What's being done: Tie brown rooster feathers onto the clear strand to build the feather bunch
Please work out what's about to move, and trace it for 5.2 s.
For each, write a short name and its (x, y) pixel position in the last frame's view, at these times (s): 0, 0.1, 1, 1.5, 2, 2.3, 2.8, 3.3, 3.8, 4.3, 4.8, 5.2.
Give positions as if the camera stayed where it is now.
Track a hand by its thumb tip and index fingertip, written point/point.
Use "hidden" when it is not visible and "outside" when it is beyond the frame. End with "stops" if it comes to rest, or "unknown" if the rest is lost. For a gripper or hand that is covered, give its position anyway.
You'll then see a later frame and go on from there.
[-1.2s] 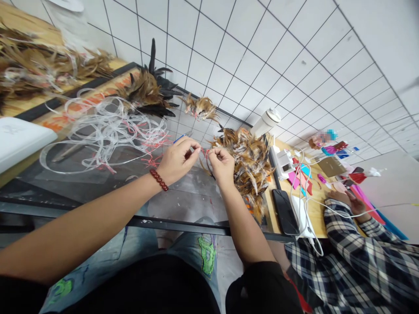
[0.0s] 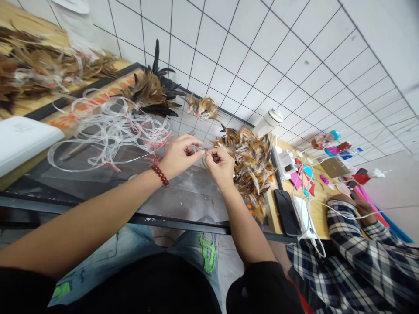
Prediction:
clear strand with red thread tip: (204, 151) (203, 153) (203, 148) (199, 149) (164, 124) (192, 140) (200, 158) (191, 142) (196, 151) (199, 151) (199, 153) (193, 145)
small bunch of brown rooster feathers: hidden hidden hidden hidden (216, 168) (204, 165) (211, 140) (194, 120) (207, 140) (210, 140) (205, 139) (192, 130)
left hand: (202, 150)/(201, 148) (202, 154)/(203, 155) (202, 142)/(197, 148) (201, 144)/(197, 146) (171, 123)/(164, 109) (195, 142)/(196, 141) (208, 159)/(203, 163) (197, 139)/(195, 141) (202, 152)/(198, 154) (205, 152)/(201, 155) (205, 153)/(201, 157) (196, 144)/(197, 143)
right hand: (208, 154)/(206, 158) (207, 155)/(205, 159) (215, 154)/(213, 157) (202, 151)/(198, 156) (225, 169)/(222, 171) (210, 166)/(209, 169) (208, 145)/(209, 150) (209, 151)/(209, 149) (204, 151)/(203, 151) (215, 145)/(215, 145) unknown

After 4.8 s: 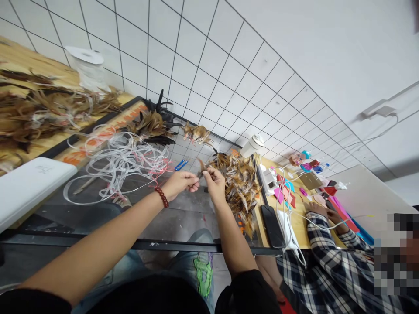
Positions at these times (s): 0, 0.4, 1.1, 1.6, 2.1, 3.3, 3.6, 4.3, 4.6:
clear strand with red thread tip: (197, 179) (192, 171) (195, 176) (194, 170) (192, 175) (191, 174) (192, 178) (190, 172) (193, 176)
small bunch of brown rooster feathers: (202, 167) (191, 159) (200, 166) (197, 156) (196, 163) (197, 163) (201, 169) (196, 158) (202, 165)
left hand: (202, 179)/(198, 182) (194, 171)/(195, 170) (199, 179)/(194, 185) (200, 169)/(194, 172) (200, 175)/(191, 176) (196, 174)/(190, 175) (199, 179)/(191, 180) (193, 173)/(189, 173) (196, 177)/(193, 178)

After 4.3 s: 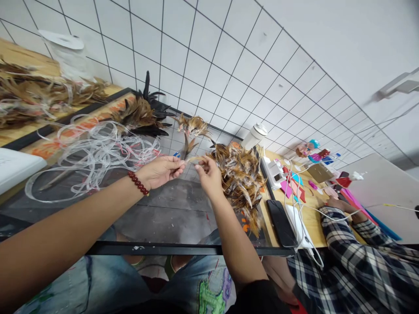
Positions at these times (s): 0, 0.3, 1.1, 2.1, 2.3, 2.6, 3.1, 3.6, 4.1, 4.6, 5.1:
clear strand with red thread tip: (183, 163) (186, 168) (186, 170) (186, 166) (185, 162) (184, 162) (188, 167) (189, 168) (184, 163) (184, 164) (191, 172)
small bunch of brown rooster feathers: (189, 147) (195, 154) (194, 156) (181, 151) (180, 146) (179, 146) (184, 152) (184, 152) (179, 149) (179, 150) (195, 157)
left hand: (186, 164)/(181, 165) (190, 170)/(186, 170) (190, 170)/(187, 172) (187, 164)/(188, 165) (185, 161)/(186, 162) (184, 161)/(185, 162) (191, 166)/(190, 167) (193, 167)/(189, 169) (185, 162)/(186, 164) (188, 163)/(186, 166) (196, 174)/(191, 177)
right hand: (196, 164)/(199, 157) (189, 164)/(192, 170) (188, 167)/(190, 170) (193, 167)/(202, 150) (216, 164)/(216, 162) (208, 176)/(207, 177) (200, 162)/(200, 165) (193, 163)/(191, 164) (189, 181)/(190, 181) (191, 168)/(194, 172) (195, 164)/(196, 168)

